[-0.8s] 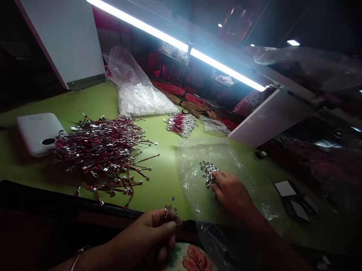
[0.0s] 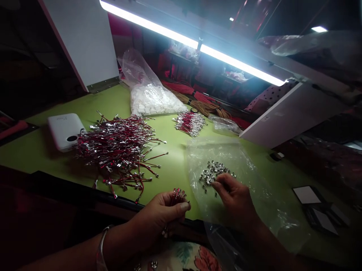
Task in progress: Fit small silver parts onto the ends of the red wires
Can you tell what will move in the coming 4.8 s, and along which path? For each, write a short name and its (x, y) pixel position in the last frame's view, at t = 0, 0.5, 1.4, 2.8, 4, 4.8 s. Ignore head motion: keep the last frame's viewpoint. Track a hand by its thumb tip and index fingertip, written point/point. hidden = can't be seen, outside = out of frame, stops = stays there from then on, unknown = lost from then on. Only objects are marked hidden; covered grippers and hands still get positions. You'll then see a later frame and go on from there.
bunch of red wires with silver terminals: (178, 197) (179, 202) (177, 200) (174, 197) (180, 208) (178, 206)
small silver cylindrical part: (214, 181) (192, 211) (191, 204) (188, 204) hidden hidden
left hand: (193, 205)/(185, 207) (194, 211)/(189, 217) (188, 202)/(184, 216) (185, 200)/(179, 208) (189, 211)/(186, 221) unknown
right hand: (214, 183)/(216, 188) (193, 202)/(199, 213) (208, 184)/(201, 186) (203, 196)/(199, 192) (192, 202)/(194, 208) (209, 180)/(203, 182)

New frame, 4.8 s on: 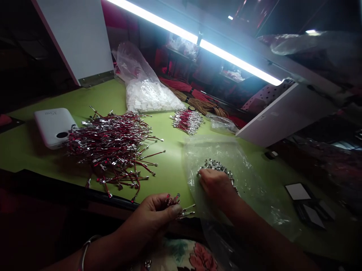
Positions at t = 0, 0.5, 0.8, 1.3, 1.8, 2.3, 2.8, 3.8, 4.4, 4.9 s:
bunch of red wires with silver terminals: (175, 205) (174, 205) (173, 206) (174, 214) (172, 201) (173, 206) (174, 210) (176, 208) (180, 215) (181, 219)
small silver cylindrical part: (199, 174) (186, 198) (183, 205) (181, 214) hidden hidden hidden hidden hidden hidden
small silver cylindrical part: hidden hidden hidden hidden (198, 169) (186, 196) (181, 206) hidden hidden hidden
small silver cylindrical part: hidden hidden hidden hidden hidden hidden hidden (206, 171) (182, 202) (180, 206)
right hand: (205, 179)/(200, 181) (189, 191)/(190, 197) (186, 201)/(189, 207) (183, 209)/(186, 217) (202, 172)/(197, 174) (187, 186)/(189, 187) (184, 200)/(189, 205) (209, 172)/(205, 175) (184, 195)/(186, 197) (183, 201)/(185, 203)

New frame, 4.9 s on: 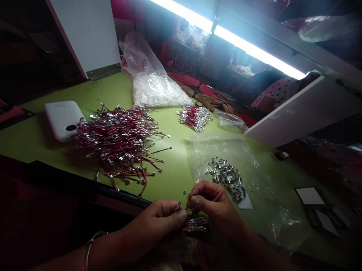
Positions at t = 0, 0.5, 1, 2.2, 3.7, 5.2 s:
bunch of red wires with silver terminals: (189, 218) (189, 228) (187, 212) (190, 225) (189, 223) (194, 112)
left hand: (194, 211)/(182, 230) (192, 219)/(180, 237) (186, 208)/(182, 217) (191, 217)/(181, 234) (188, 211)/(182, 227) (191, 118)/(192, 117)
right hand: (191, 201)/(193, 202) (189, 216)/(191, 221) (214, 173)/(208, 175) (187, 210)/(190, 214) (184, 204)/(187, 207) (199, 188)/(197, 190)

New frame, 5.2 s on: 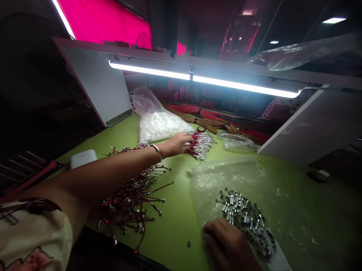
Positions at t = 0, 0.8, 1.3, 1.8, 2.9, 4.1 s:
bunch of red wires with silver terminals: hidden hidden (134, 163) (134, 160) (132, 166) (100, 133)
left hand: (192, 148)/(193, 146) (133, 174)/(133, 177) (130, 174)/(132, 177) (133, 169)/(133, 171) (131, 166)/(131, 169) (110, 134)/(110, 136)

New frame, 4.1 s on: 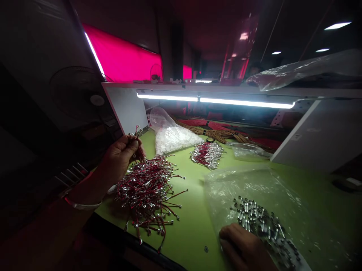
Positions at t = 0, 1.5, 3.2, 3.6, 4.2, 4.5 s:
bunch of red wires with silver terminals: (137, 146) outside (206, 249) (205, 255) stops
small silver cylindrical part: hidden hidden (222, 255) (221, 265) (220, 266) outside
left hand: (143, 146)/(143, 148) outside (221, 263)/(217, 270) outside (219, 267)/outside outside
right hand: (225, 240)/(223, 246) (221, 259)/(210, 239) (222, 246)/(227, 254) (220, 261)/outside (222, 252)/(230, 265) (220, 265)/outside

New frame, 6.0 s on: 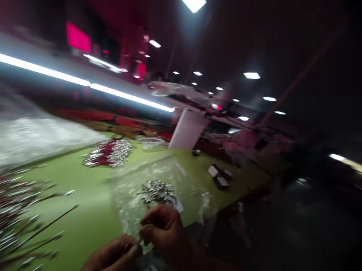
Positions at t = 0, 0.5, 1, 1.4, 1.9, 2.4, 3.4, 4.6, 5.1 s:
bunch of red wires with silver terminals: (134, 245) (130, 255) (126, 265) (111, 270) outside (114, 255) (110, 270) (111, 265) outside
right hand: (135, 234)/(145, 224) (160, 243)/(167, 239) (144, 248)/(149, 248) (135, 250)/(139, 253) (129, 265)/(136, 266) (151, 207)/(148, 208) (121, 258)/(124, 264) (114, 242)/(121, 243) (119, 266)/outside

